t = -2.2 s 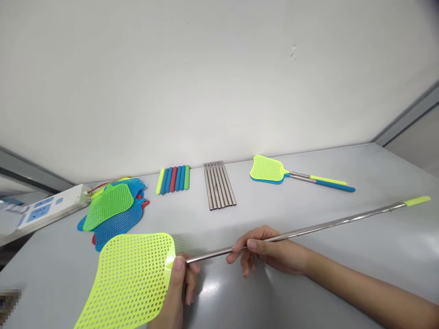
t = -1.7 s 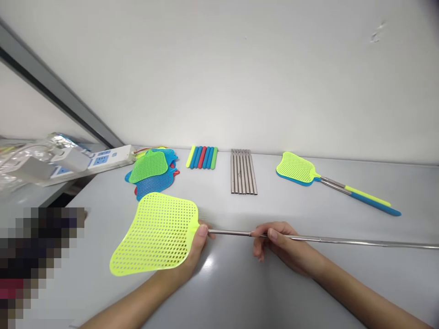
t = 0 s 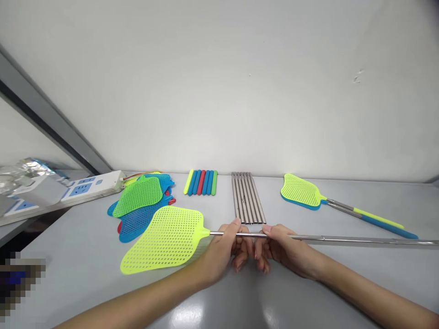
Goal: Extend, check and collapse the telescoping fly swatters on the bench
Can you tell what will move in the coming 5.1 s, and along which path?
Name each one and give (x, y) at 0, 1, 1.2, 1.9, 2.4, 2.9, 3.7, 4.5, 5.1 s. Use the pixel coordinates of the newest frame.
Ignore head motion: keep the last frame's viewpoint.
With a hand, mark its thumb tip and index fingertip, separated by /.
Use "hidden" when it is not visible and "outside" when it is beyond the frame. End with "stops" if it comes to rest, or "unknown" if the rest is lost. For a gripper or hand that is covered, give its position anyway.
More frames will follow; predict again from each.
neon yellow telescoping fly swatter: (281, 236) (282, 229) (284, 230) (292, 239) (290, 245) (292, 250) (290, 233) (286, 222) (288, 223)
left hand: (240, 219)/(250, 255) (234, 216)/(238, 252) (221, 211)/(235, 244) (220, 208)/(238, 229) (226, 218)/(253, 238) (235, 225)/(262, 250) (224, 212)/(241, 230) (218, 206)/(224, 223) (216, 207)/(231, 222)
right hand: (262, 222)/(258, 260) (261, 216)/(264, 257) (263, 216)/(264, 255) (260, 224)/(257, 265) (261, 231)/(257, 275) (260, 234)/(252, 282) (262, 223)/(273, 253) (278, 209)/(287, 239) (275, 209)/(283, 239)

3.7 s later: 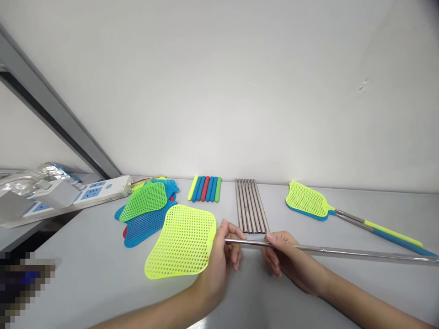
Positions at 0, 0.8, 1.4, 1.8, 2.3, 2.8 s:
neon yellow telescoping fly swatter: (295, 247) (291, 235) (293, 236) (292, 241) (291, 246) (292, 245)
left hand: (227, 221)/(244, 241) (221, 215)/(227, 233) (219, 216)/(234, 232) (222, 218)/(243, 234) (227, 222)/(251, 238) (232, 224)/(256, 241)
right hand: (266, 234)/(277, 268) (282, 220)/(292, 252) (280, 220)/(288, 253) (276, 223)/(280, 258) (275, 228)/(275, 264) (273, 225)/(272, 263)

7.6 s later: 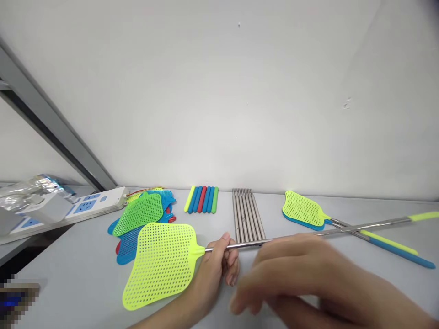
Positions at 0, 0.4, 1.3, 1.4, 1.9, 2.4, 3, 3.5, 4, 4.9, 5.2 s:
neon yellow telescoping fly swatter: (281, 239) (276, 235) (279, 245) (279, 245) (282, 253) (283, 258) (287, 262) (285, 264) (281, 262) (285, 250) (286, 250)
left hand: (230, 232)/(229, 265) (217, 231)/(221, 265) (214, 229)/(234, 236) (218, 230)/(238, 228) (226, 232)/(248, 237) (224, 230)/(247, 234) (200, 223)/(215, 221) (206, 228)/(226, 228) (207, 233)/(229, 230) (210, 229)/(237, 237) unknown
right hand: (274, 301)/outside (232, 288)/(232, 305) (239, 234)/(242, 269) (239, 234)/(241, 271) (238, 238)/(233, 282) (236, 238)/(230, 280) (236, 237)/(231, 277) (240, 235)/(230, 287) (243, 236)/(231, 295) (236, 234)/(229, 280) (235, 234)/(228, 278)

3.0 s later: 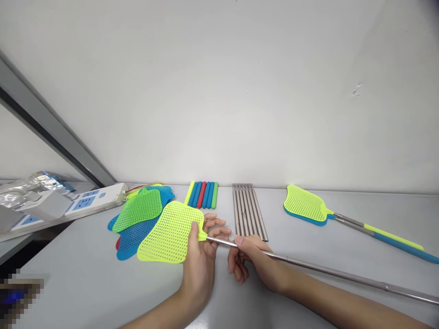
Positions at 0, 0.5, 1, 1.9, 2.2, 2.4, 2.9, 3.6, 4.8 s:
neon yellow telescoping fly swatter: (288, 260) (286, 262) (282, 260) (287, 247) (288, 247) (288, 243) (289, 241) (288, 250) (278, 248)
left hand: (198, 220)/(214, 218) (205, 224)/(225, 224) (206, 230)/(229, 227) (209, 226)/(236, 233) unknown
right hand: (235, 234)/(231, 274) (240, 233)/(230, 284) (242, 233)/(230, 293) (235, 231)/(229, 277) (235, 231)/(228, 275) (234, 234)/(228, 270) (234, 235)/(230, 270) (234, 237)/(229, 279) (232, 238)/(248, 277)

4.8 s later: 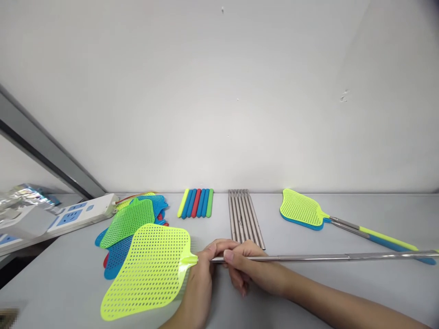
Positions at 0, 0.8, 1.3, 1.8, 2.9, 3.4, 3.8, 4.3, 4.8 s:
neon yellow telescoping fly swatter: (274, 259) (261, 244) (249, 254) (241, 254) (237, 255) (236, 267) (238, 273) (237, 268) (251, 262)
left hand: (213, 246)/(235, 245) (195, 228)/(207, 250) (226, 244)/(236, 281) (227, 246)/(245, 271) (230, 246)/(236, 291) (228, 256)/(220, 314) (231, 259)/(220, 323) (227, 248)/(227, 312) unknown
right hand: (227, 252)/(244, 293) (258, 223)/(265, 256) (251, 230)/(254, 266) (244, 230)/(244, 267) (239, 235)/(242, 265) (236, 248)/(256, 294) (235, 255)/(257, 302) (233, 251)/(250, 297) (229, 256)/(247, 294)

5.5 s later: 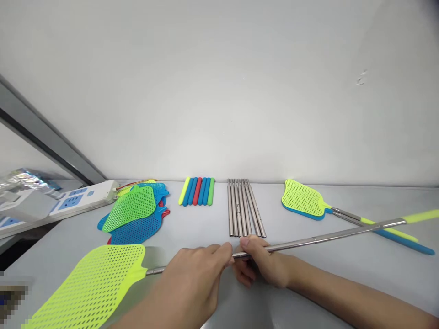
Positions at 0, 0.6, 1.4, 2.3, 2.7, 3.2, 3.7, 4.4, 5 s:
neon yellow telescoping fly swatter: (243, 254) (243, 256) (247, 250) (262, 236) (257, 226) (261, 233) (260, 232) (260, 233) (259, 236)
left hand: (215, 266)/(225, 276) (226, 268)/(240, 278) (235, 258)/(232, 274) (202, 225)/(182, 227) (183, 208)/(165, 214) (193, 214)/(170, 223) (196, 216)/(174, 225) (204, 222)/(182, 231) (212, 230)/(192, 243)
right hand: (239, 239)/(254, 279) (235, 241)/(251, 286) (236, 246)/(251, 279) (269, 228)/(268, 260) (257, 219)/(260, 256) (266, 225)/(268, 266) (268, 223)/(271, 264) (268, 222)/(269, 266) (266, 222)/(261, 269)

